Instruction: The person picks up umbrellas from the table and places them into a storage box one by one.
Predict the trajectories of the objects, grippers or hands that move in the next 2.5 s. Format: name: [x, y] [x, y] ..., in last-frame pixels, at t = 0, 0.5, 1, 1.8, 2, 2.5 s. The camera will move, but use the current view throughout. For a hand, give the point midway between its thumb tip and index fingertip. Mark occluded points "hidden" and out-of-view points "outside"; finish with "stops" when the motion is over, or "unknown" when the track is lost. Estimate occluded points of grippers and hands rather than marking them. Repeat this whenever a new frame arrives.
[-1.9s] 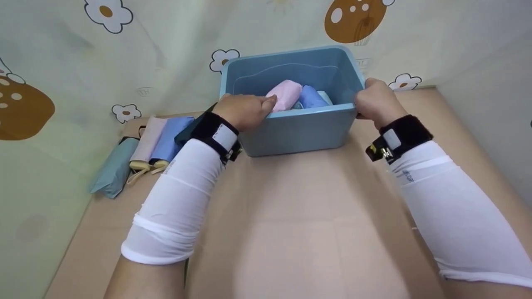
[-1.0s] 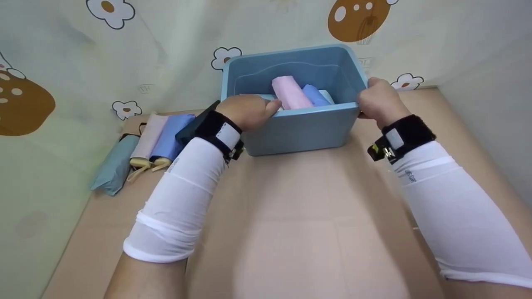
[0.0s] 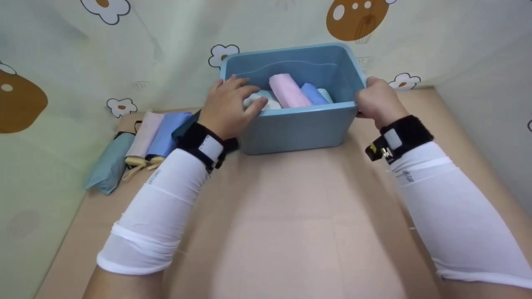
left hand: [259, 98] [217, 95] [197, 130] [195, 152] [195, 153] unknown

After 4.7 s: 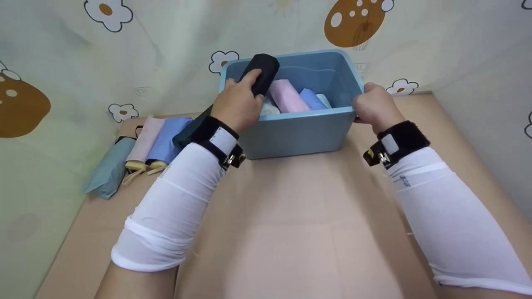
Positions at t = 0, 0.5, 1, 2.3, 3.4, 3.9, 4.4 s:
black folded umbrella: [257, 78] [264, 87] [270, 91] [281, 96] stops
left hand: [257, 84] [261, 89] [272, 98] [267, 113] [260, 103] [225, 105] [199, 112]

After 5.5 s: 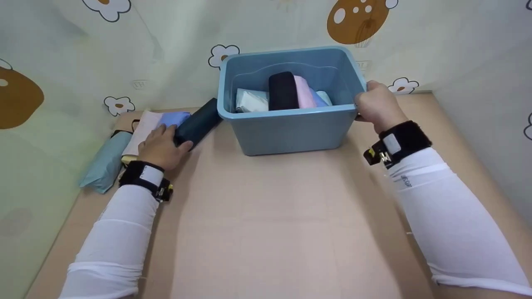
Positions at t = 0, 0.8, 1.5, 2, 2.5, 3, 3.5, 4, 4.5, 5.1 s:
dark green folded umbrella: [198, 124] [199, 123] [201, 123] [201, 123] [203, 122] [204, 127] [205, 126] [208, 128] [205, 125] [204, 103]

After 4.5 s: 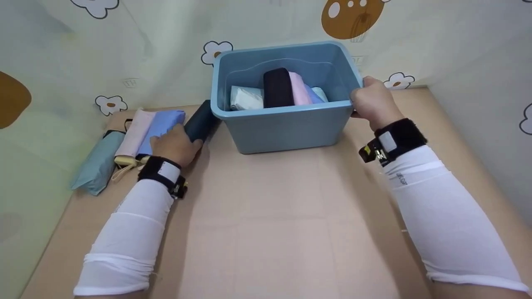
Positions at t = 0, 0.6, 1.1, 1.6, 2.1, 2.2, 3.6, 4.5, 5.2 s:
dark green folded umbrella: [199, 124] [196, 101] [180, 88] [203, 74] [232, 67] [239, 69] [251, 84] [258, 86] [258, 86]
left hand: [188, 136] [190, 119] [177, 107] [196, 96] [218, 88] [225, 88] [237, 97] stops

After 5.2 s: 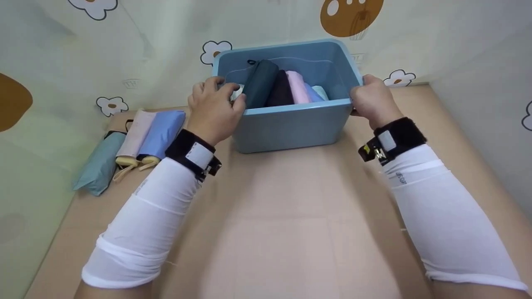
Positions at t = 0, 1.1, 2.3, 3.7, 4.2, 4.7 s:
left hand: [238, 94] [190, 104] [164, 144] [157, 146] [154, 147] [152, 146]

